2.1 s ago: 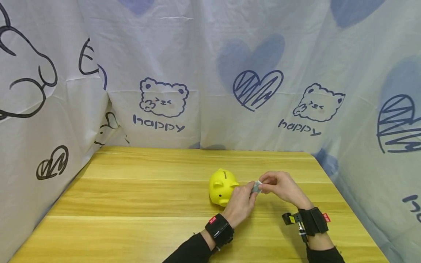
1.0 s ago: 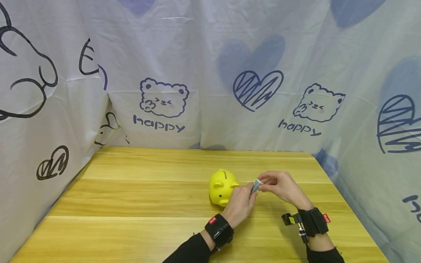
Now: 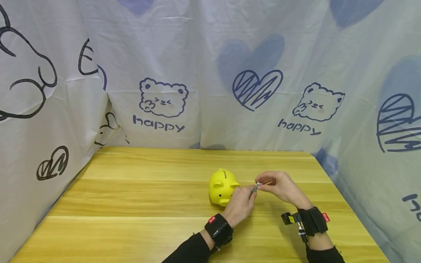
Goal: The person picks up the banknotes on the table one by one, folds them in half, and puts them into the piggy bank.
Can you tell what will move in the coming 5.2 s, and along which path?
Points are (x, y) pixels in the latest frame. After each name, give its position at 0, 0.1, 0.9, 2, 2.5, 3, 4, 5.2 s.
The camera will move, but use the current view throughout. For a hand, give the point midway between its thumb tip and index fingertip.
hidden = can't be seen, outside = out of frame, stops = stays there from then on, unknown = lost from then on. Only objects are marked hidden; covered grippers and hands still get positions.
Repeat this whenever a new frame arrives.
grey-green banknote: (256, 188) (256, 188) (257, 188) (258, 186) (258, 182) (260, 178) stops
left hand: (253, 191) (253, 191) (255, 192) (254, 187) (253, 186) (253, 185) (253, 180) (244, 182)

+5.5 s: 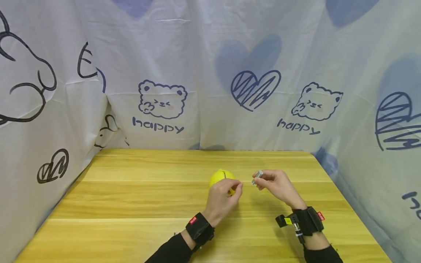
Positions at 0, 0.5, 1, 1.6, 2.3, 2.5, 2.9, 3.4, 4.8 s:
grey-green banknote: (257, 177) (257, 177) (257, 178) (255, 179) (253, 180) (252, 180) (249, 179) (247, 178) (233, 169)
left hand: (239, 183) (231, 181) (226, 178) stops
right hand: (250, 177) (250, 178) (250, 178) (247, 179) (246, 180) (244, 180) (241, 179) (239, 178) (227, 170)

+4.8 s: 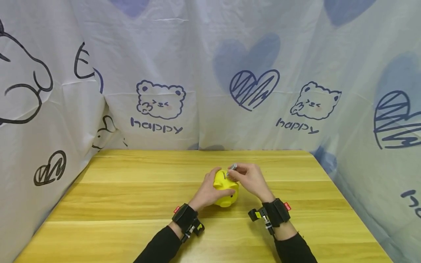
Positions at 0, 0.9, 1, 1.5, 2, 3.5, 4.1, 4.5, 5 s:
grey-green banknote: (232, 169) (228, 169) (227, 169) (227, 169) (226, 170) (225, 169) (225, 172) stops

